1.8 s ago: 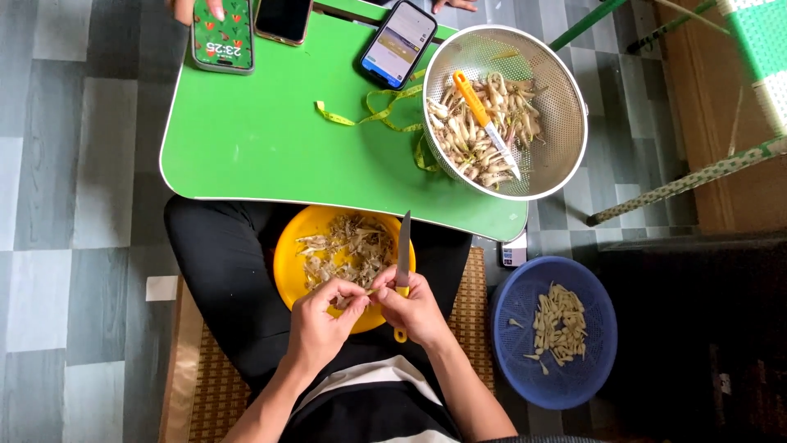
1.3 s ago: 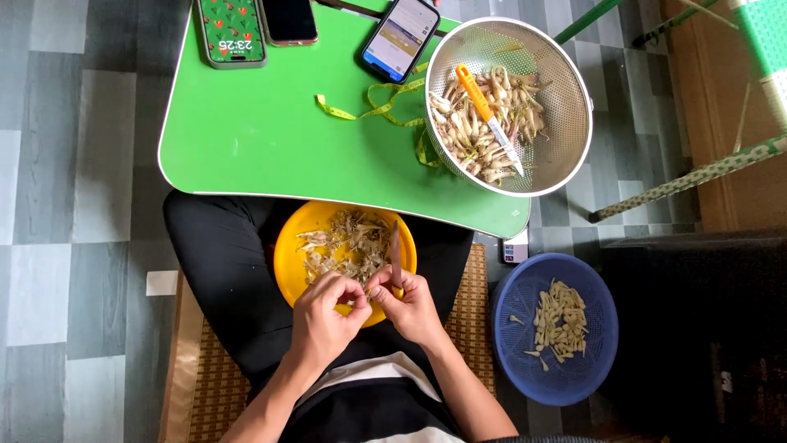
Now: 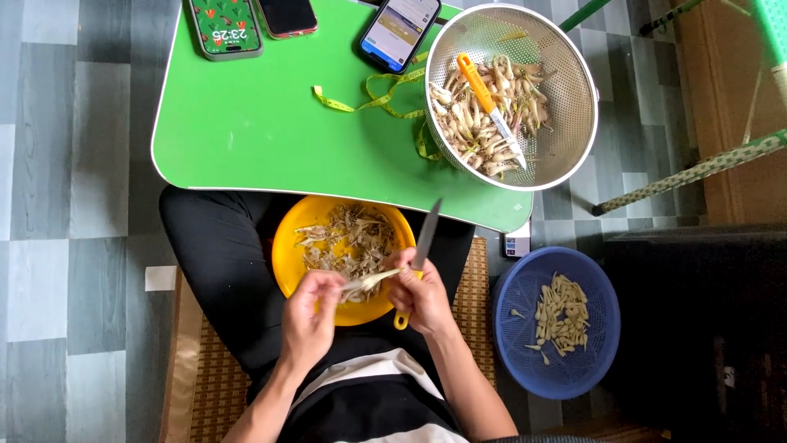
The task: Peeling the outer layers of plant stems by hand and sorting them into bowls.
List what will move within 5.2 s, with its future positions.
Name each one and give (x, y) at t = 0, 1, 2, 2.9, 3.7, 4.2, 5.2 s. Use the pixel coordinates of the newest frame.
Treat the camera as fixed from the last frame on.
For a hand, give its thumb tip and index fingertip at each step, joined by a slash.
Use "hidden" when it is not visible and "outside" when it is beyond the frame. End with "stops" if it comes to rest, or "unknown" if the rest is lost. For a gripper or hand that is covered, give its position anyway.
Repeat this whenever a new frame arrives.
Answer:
yellow-handled paring knife: (419, 258) (398, 270) (394, 264) (388, 274) (414, 254) (395, 256) (403, 246)
pale bulbous plant stem: (373, 281) (364, 292) (364, 279) (358, 276) (376, 263) (363, 262) (368, 262)
left hand: (339, 288)/(344, 286) (360, 289)/(361, 287) (353, 281)/(353, 287) (353, 284)/(349, 285) (332, 258)/(329, 262) (363, 274)/(371, 257) (359, 269)/(359, 269)
right hand: (399, 265)/(399, 270) (364, 285)/(364, 285) (361, 282)/(368, 287) (358, 292)/(363, 293) (388, 253)/(380, 256) (361, 261)/(364, 259) (373, 253)/(378, 260)

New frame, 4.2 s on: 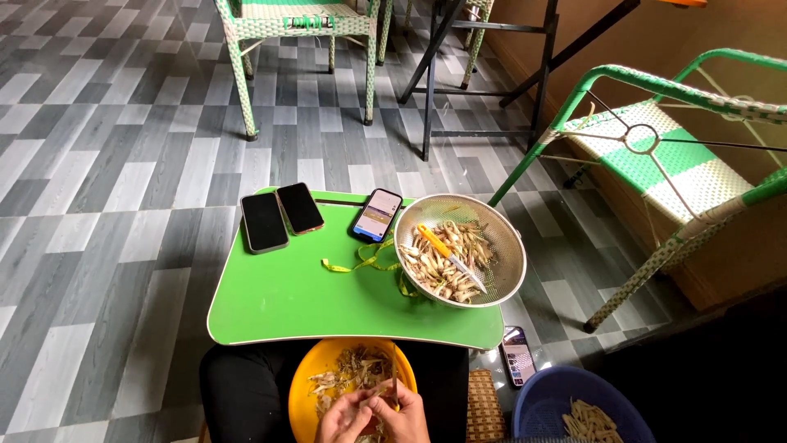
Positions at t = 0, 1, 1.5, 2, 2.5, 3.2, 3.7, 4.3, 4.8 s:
yellow-handled paring knife: (396, 389) (403, 381) (394, 379) (393, 393) (389, 390) hidden hidden (393, 379) (381, 379)
left hand: (368, 408)/(375, 393) (366, 408)/(366, 408) (358, 405)/(362, 412) (356, 398)/(356, 417) (350, 397)/(357, 414) (353, 401)/(352, 423) (336, 393)/(346, 399) (357, 403)/(349, 416) (366, 402)/(365, 392)
right hand: (366, 397)/(369, 396) (378, 391)/(383, 398) (369, 395)/(372, 398) (367, 399)/(371, 410) (364, 403)/(371, 413) (358, 414)/(359, 411) (369, 399)/(368, 403) (378, 389)/(376, 401) (370, 395)/(378, 414)

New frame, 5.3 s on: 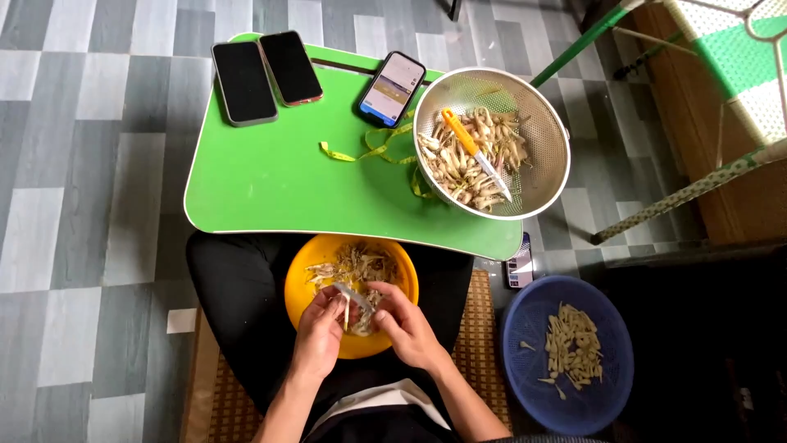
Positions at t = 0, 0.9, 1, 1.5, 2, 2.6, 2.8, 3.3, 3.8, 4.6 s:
yellow-handled paring knife: (366, 306) (359, 311) (359, 310) (355, 305) (375, 291) (358, 313) (359, 312) (375, 292) (358, 312) (392, 292)
pale bulbous plant stem: (347, 310) (337, 309) (337, 308) (350, 312) (350, 306) (346, 318) (348, 316) (354, 310) (349, 315) (363, 316)
left hand: (341, 298)/(342, 292) (345, 307)/(347, 308) (346, 307)/(349, 305) (355, 314)/(356, 325) (349, 311)/(348, 300) (344, 310)/(341, 302) (347, 315)/(343, 307) (353, 318)/(350, 306) (351, 318)/(343, 305) (363, 314)/(359, 321)
right hand: (378, 312)/(367, 286) (367, 319)/(355, 296) (365, 317)/(356, 297) (359, 310)/(365, 314) (383, 295)/(378, 279) (366, 323)/(355, 297) (365, 322)/(356, 303) (383, 297)/(374, 275) (371, 322)/(355, 300) (376, 308)/(376, 316)

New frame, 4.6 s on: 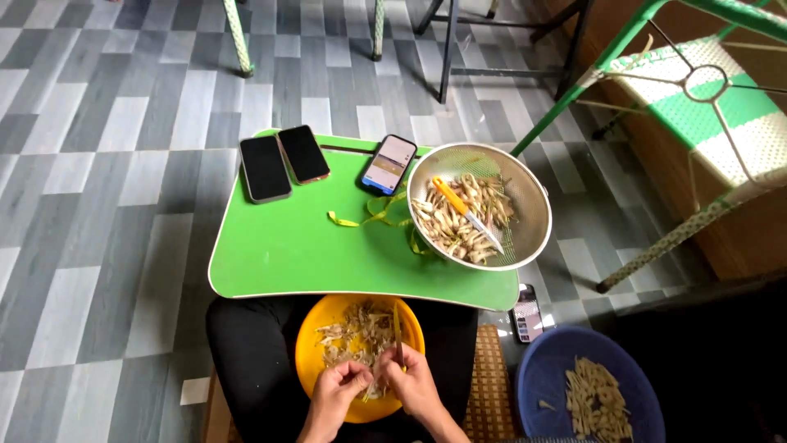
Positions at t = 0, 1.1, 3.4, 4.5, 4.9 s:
yellow-handled paring knife: (398, 348) hidden hidden (365, 367) (363, 370)
pale bulbous plant stem: (371, 375) (612, 395) hidden hidden hidden
left hand: (372, 373)/(368, 381) (345, 339)/(352, 334) (362, 359)/(363, 362) (357, 364)/(357, 372) (361, 372)/(357, 381)
right hand: (383, 366)/(384, 374) (613, 392)/(613, 387) (361, 350)/(370, 355) (376, 373)/(360, 358) (371, 375)/(368, 372)

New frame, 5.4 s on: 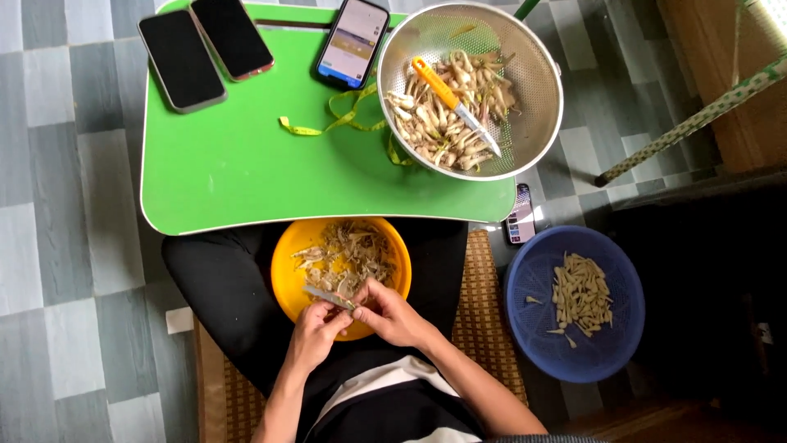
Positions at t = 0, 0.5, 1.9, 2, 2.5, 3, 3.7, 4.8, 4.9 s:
yellow-handled paring knife: (348, 305) (368, 279) hidden hidden (371, 257) (358, 285) (377, 253) (347, 300) (346, 299)
pale bulbous plant stem: (344, 309) (329, 294) (352, 277) (352, 279) (355, 279) (352, 280) (330, 292) (337, 302) (336, 301)
left hand: (353, 311)/(349, 322) (331, 300)/(333, 290) (345, 277)/(340, 269) (348, 282)/(343, 275) (350, 281)/(346, 256) (359, 286)/(351, 271) (328, 291)/(333, 269) (342, 300)/(336, 298) (342, 300)/(336, 297)
right hand: (353, 311)/(357, 309) (378, 288)/(372, 278) (389, 292)/(390, 269) (355, 292)/(357, 275) (360, 270)/(365, 290) (361, 287)/(355, 280) (357, 269)/(372, 283) (357, 309)/(342, 289) (355, 306)/(344, 292)

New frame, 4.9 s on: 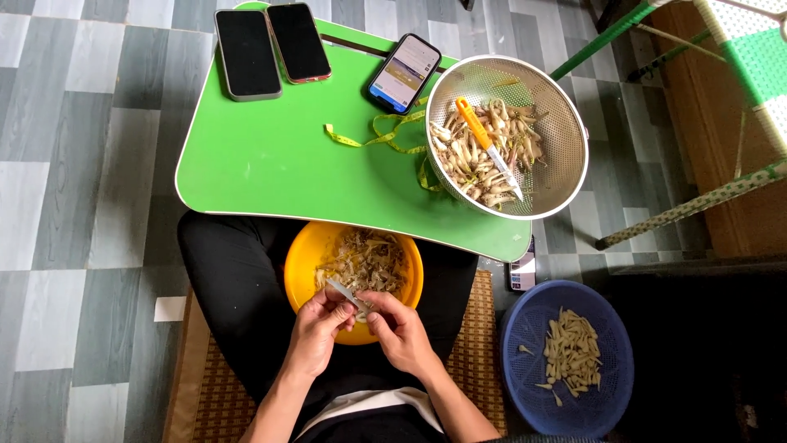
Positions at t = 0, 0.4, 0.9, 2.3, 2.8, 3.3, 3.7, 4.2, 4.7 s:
yellow-handled paring knife: (360, 305) (376, 282) (364, 316) (368, 310) (362, 314) (377, 291) (365, 313) (361, 312) (378, 287)
left hand: (353, 307)/(347, 304) (355, 314)/(354, 310) (343, 304)/(339, 300) (356, 317)/(346, 312) (353, 316)/(346, 309) (358, 321)/(339, 299) (352, 317)/(338, 298) (352, 314)/(337, 298) (361, 314)/(364, 306)
right hand: (369, 313)/(359, 298) (384, 290)/(378, 268) (371, 323)/(358, 293) (381, 325)/(365, 293) (376, 326)/(358, 305) (382, 298)/(375, 283) (376, 328)/(362, 295) (373, 326)/(358, 305) (389, 299)/(376, 278)

